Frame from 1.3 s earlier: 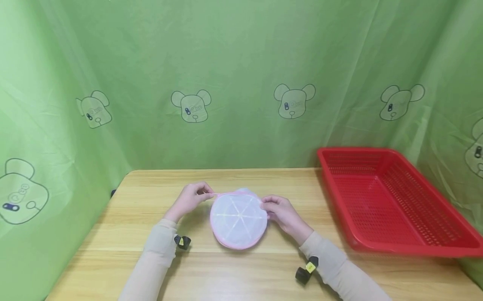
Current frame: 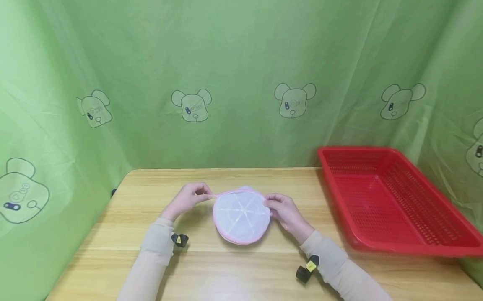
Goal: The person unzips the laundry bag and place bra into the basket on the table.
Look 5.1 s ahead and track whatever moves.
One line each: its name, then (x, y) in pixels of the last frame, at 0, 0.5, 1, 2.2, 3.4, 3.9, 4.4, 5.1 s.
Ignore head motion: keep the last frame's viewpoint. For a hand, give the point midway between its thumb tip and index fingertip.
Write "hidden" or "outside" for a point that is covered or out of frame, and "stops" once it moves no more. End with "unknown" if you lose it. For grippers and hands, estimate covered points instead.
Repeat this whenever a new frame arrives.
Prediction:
left hand: (224, 196) (224, 197) (224, 198) (222, 202) (225, 196) (228, 193) (232, 189) (238, 186)

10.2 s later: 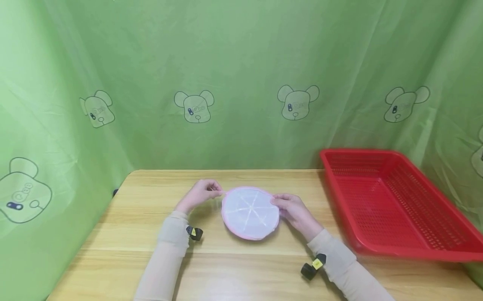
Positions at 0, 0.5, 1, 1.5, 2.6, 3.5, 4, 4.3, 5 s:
left hand: (234, 192) (236, 190) (241, 190) (245, 191) (244, 191) (241, 190) (239, 190) stops

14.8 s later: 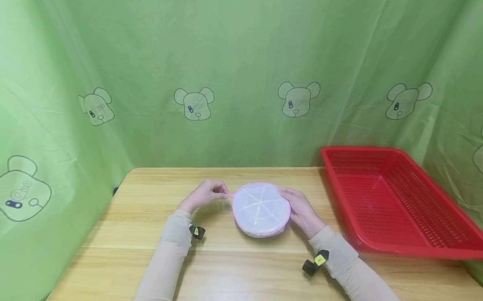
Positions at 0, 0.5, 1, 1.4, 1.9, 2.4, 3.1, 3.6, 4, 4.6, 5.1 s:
left hand: (240, 196) (239, 196) (240, 194) (241, 191) (244, 187) (247, 187) (247, 188) stops
right hand: (289, 189) (290, 188) (287, 191) (287, 190) (288, 187) (286, 187) (283, 196) stops

